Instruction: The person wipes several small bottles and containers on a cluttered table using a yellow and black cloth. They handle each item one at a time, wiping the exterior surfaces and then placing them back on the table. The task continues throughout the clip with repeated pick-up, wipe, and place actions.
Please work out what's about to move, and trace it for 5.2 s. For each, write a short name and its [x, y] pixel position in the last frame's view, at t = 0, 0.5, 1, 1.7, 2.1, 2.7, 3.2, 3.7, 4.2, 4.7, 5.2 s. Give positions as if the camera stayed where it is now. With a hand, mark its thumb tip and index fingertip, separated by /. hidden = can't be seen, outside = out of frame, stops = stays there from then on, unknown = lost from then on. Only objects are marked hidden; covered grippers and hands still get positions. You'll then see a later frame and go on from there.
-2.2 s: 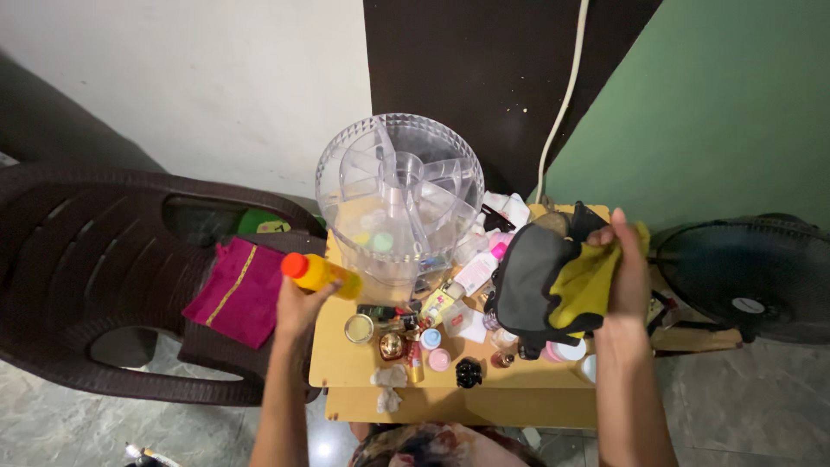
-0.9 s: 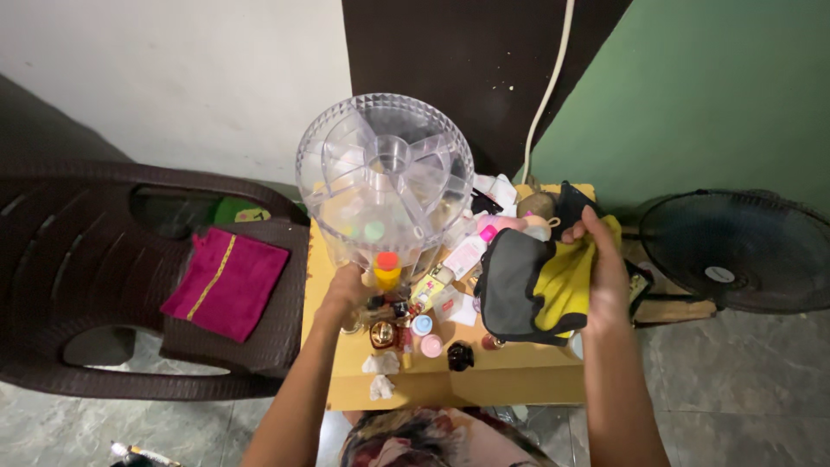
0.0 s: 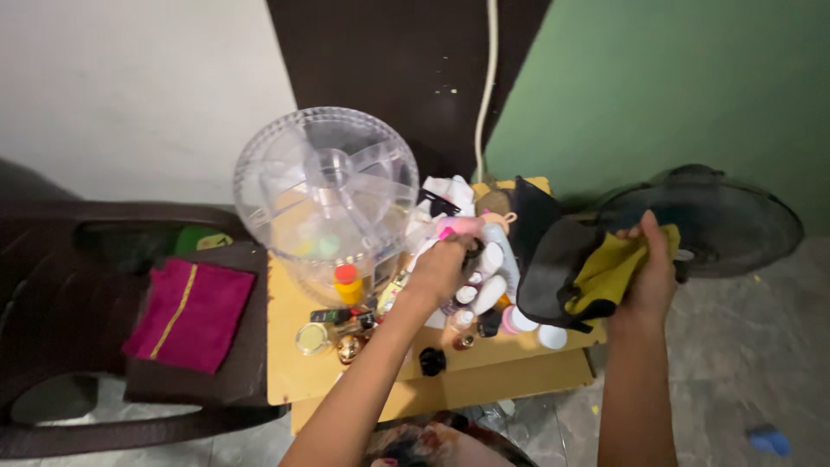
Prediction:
yellow and black cloth: [586, 275] [592, 282] [576, 278] [590, 288] [588, 286] [583, 290] [571, 293] [555, 289] [509, 286] [504, 280] [478, 251]
purple spray bottle with white nozzle: [463, 300] [463, 300] [463, 300] [463, 300] [463, 300] [463, 300] [458, 291] [442, 271] [472, 316] [473, 333] [472, 269]
left hand: [465, 270]/[470, 243] [464, 222]/[466, 210] [462, 231]/[471, 213] [488, 209]/[503, 204] [514, 273]/[500, 241] [430, 291]/[433, 274] [455, 294]/[469, 273] [456, 267]/[444, 247] [447, 248]/[491, 290] [515, 341]/[498, 295] [462, 266]/[459, 257]
right hand: [653, 218]/[640, 235] [652, 230]/[640, 244] [628, 230]/[618, 239] [649, 239]/[637, 250] [645, 237]/[636, 248] [640, 238]/[632, 251] [623, 235]/[612, 249] [609, 228]/[600, 243] [544, 260]/[510, 218] [495, 227]/[488, 240] [480, 245]/[469, 218]

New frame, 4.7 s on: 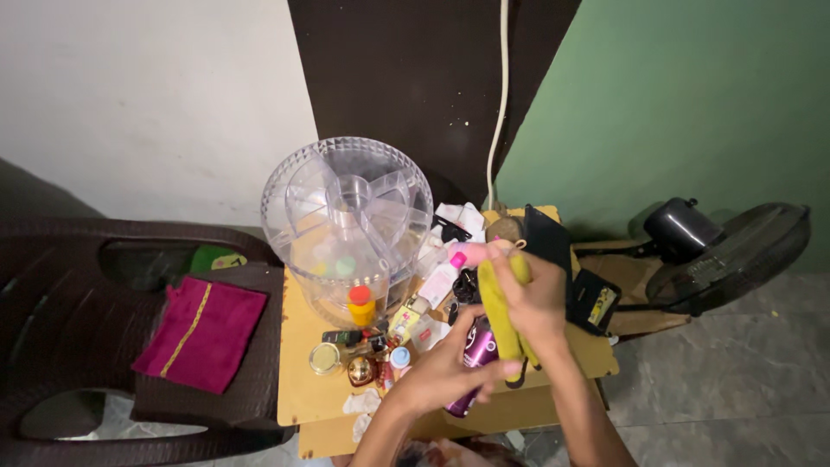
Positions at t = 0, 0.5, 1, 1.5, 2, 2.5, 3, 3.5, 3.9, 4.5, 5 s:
yellow and black cloth: [506, 305] [480, 276] [513, 297] [492, 289] [509, 289] [477, 289] [461, 261] [475, 272] [462, 250] [473, 255] [536, 264]
purple spray bottle with white nozzle: [475, 357] [474, 293] [483, 351] [496, 334] [472, 347] [483, 323] [463, 329] [490, 313] [479, 311] [459, 270] [507, 316]
left hand: [516, 366]/[499, 319] [465, 291]/[461, 281] [489, 314]/[516, 352] [507, 357]/[483, 313] [484, 368]/[496, 358] [494, 340]/[478, 289] [486, 345]/[485, 324] [502, 351]/[505, 299] [500, 325]/[475, 280] [480, 277]/[468, 258] [538, 336]/[518, 308]
right hand: [497, 253]/[490, 265] [482, 271]/[471, 243] [519, 230]/[521, 267] [522, 230]/[541, 281] [598, 229]/[517, 217] [505, 234]/[492, 256] [480, 277]/[479, 224] [549, 210]/[506, 219] [488, 252]/[496, 214] [544, 242]/[509, 205] [594, 210]/[541, 215]

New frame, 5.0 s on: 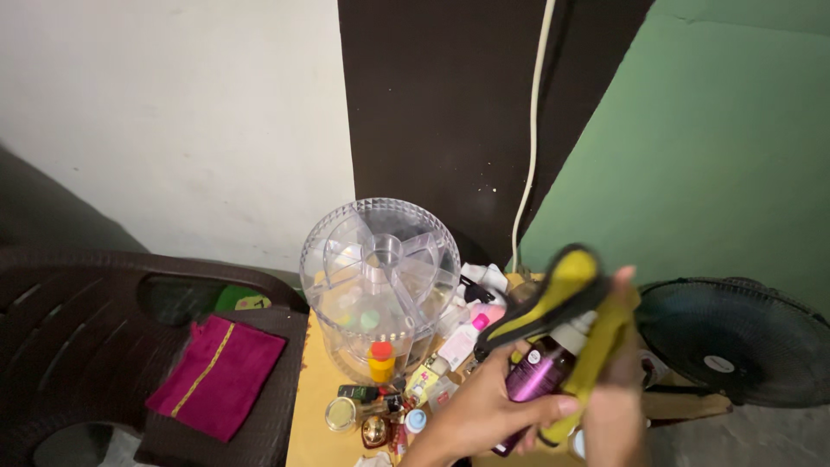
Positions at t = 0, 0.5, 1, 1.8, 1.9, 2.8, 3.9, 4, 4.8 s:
yellow and black cloth: [567, 324] [503, 316] [552, 319] [493, 296] [514, 297] [513, 238] [491, 289] [523, 291] [523, 271]
purple spray bottle with white nozzle: [537, 376] [511, 352] [475, 330] [466, 272] [484, 278] [456, 262] [446, 264] [472, 291] [470, 253]
left hand: [569, 401]/[547, 368] [512, 346]/[502, 361] [453, 319]/[481, 331] [461, 293]/[483, 275] [488, 303]/[490, 295] [427, 224]/[439, 236] [445, 238]/[474, 242] [450, 232]/[469, 248] [445, 221]/[479, 218]
right hand: [626, 275]/[572, 276] [527, 321]/[519, 317] [591, 303]/[522, 284] [471, 311]/[503, 265] [491, 296]/[502, 271] [484, 262]/[515, 238] [556, 277]/[516, 297] [622, 261]/[566, 294] [599, 249]/[552, 269]

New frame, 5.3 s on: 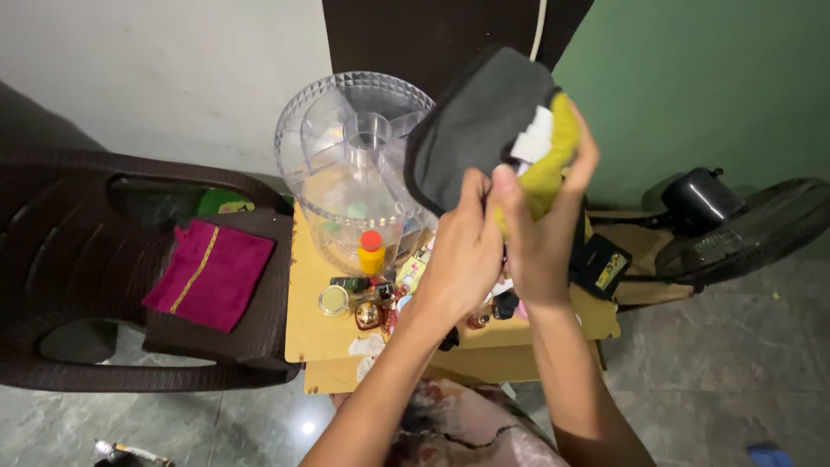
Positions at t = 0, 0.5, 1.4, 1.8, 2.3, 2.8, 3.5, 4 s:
yellow and black cloth: [486, 140] [641, 152] [543, 184] [609, 146] [533, 166] [546, 173] [539, 184] [558, 193]
purple spray bottle with white nozzle: [514, 175] [515, 221] [501, 190] [525, 253] [506, 240] [522, 208] [527, 215] [531, 210]
left hand: [504, 182]/[495, 198] [528, 213]/[518, 210] [483, 192]/[494, 217] [513, 220]/[525, 241] [513, 215]/[515, 226] [522, 214]/[513, 230] [536, 221]/[522, 242] [512, 211]/[520, 223]
right hand: [521, 171]/[560, 122] [743, 136]/[659, 99] [537, 192]/[563, 144] [704, 138]/[651, 108] [558, 146]/[569, 118] [539, 177]/[591, 145] [558, 159]/[587, 133] [553, 182]/[606, 142]

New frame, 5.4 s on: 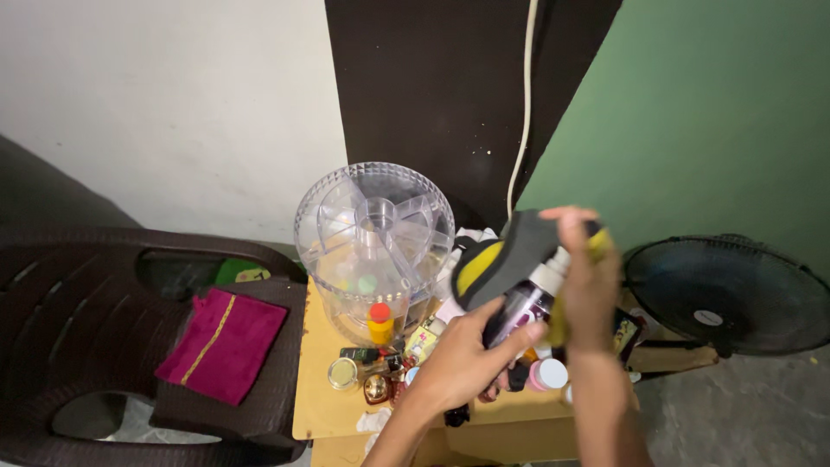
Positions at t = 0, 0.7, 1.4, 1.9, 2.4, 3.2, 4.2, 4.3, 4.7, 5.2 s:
yellow and black cloth: [521, 259] [546, 272] [541, 230] [508, 230] [498, 255] [508, 241] [555, 235] [575, 217] [499, 255] [520, 235]
purple spray bottle with white nozzle: [521, 311] [477, 273] [504, 307] [496, 294] [492, 295] [484, 298] [498, 306] [474, 285] [490, 317] [481, 309]
left hand: [527, 322]/[518, 314] [461, 262]/[491, 249] [477, 285]/[505, 311] [476, 284]/[486, 269] [481, 268]/[485, 258] [490, 296]/[482, 277] [476, 286]/[520, 323] [452, 273]/[499, 305] [494, 299]/[498, 321] [490, 285]/[491, 283]
right hand: [574, 212]/[556, 209] [632, 236]/[577, 229] [576, 186]/[557, 202] [487, 238]/[519, 202] [461, 294]/[484, 232] [483, 251]/[527, 211] [639, 190]/[591, 212] [681, 196]/[625, 193] [500, 236]/[507, 246] [474, 249]/[491, 230]

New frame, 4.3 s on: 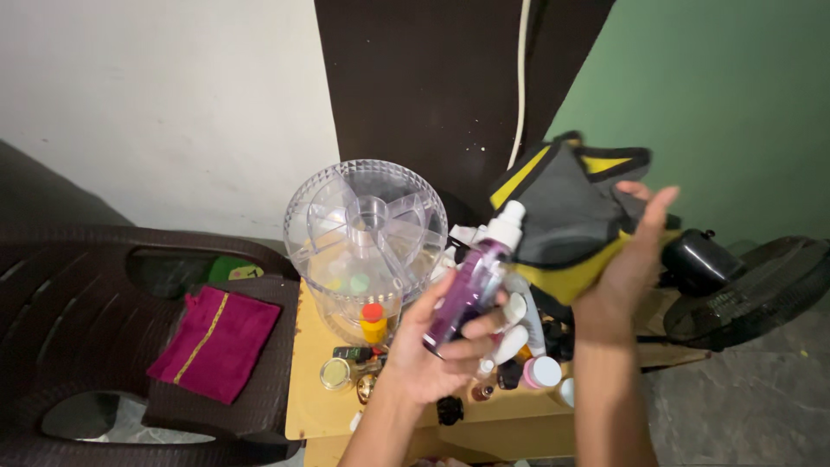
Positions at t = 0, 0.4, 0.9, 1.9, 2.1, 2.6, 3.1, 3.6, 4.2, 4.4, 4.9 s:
yellow and black cloth: [573, 214] [496, 253] [518, 232] [550, 274] [553, 285] [545, 286] [548, 286] [558, 284] [603, 291] [620, 298] [570, 307]
purple spray bottle with white nozzle: [472, 285] [488, 317] [480, 308] [316, 313] [328, 308] [342, 300] [337, 296] [333, 280] stops
clear plastic rotating organizer: [366, 244] [366, 244] [366, 244] [366, 244] [366, 244] [366, 244] [361, 232] [363, 229] [354, 226] stops
left hand: [449, 272]/[497, 304] [492, 297]/[496, 319] [488, 284]/[488, 281] [331, 318]/[315, 305] [344, 314]/[329, 301] [348, 310]/[336, 291] [339, 306]/[330, 286] [354, 334]/[337, 309] [445, 309]/[446, 303] [463, 295]/[474, 286] [400, 371]/[427, 348]
right hand: [680, 192]/[623, 189] [497, 233]/[504, 244] [471, 247]/[489, 228] [600, 229]/[584, 254] [611, 239]/[594, 264] [593, 244]/[578, 268] [593, 244]/[580, 268] [606, 243]/[591, 266] [661, 248]/[641, 269] [682, 261]/[661, 282] [609, 267]/[596, 286]

